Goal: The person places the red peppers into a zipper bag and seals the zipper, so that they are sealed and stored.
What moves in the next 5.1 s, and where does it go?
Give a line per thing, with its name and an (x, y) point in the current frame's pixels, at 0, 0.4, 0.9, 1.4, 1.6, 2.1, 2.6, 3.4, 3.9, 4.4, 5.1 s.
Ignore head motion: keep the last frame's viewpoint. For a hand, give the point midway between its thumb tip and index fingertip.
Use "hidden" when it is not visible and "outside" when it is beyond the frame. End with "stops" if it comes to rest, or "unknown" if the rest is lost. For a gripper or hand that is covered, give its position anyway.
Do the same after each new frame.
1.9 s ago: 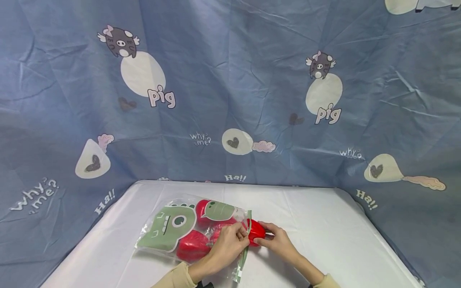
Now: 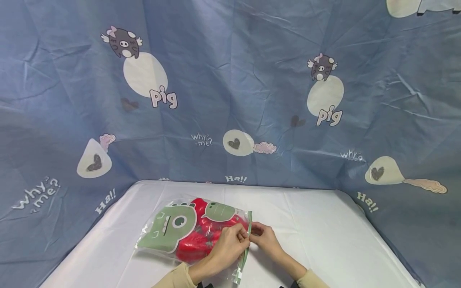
left hand: (242, 240) (243, 241) (242, 241) (242, 243) (243, 245) (241, 252) (238, 285) outside outside stops
right hand: (241, 229) (241, 230) (240, 229) (246, 230) (250, 230) (252, 239) (241, 261) (236, 282) (235, 268) (236, 255) (239, 239)

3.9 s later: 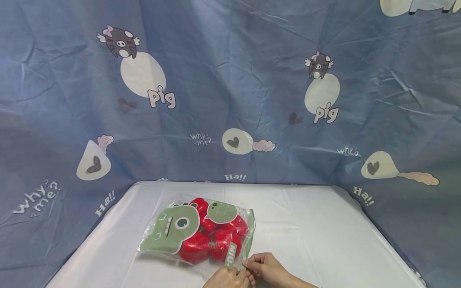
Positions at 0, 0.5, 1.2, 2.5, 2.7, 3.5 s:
right hand: (239, 266) (239, 252) (241, 237) (240, 222) stops

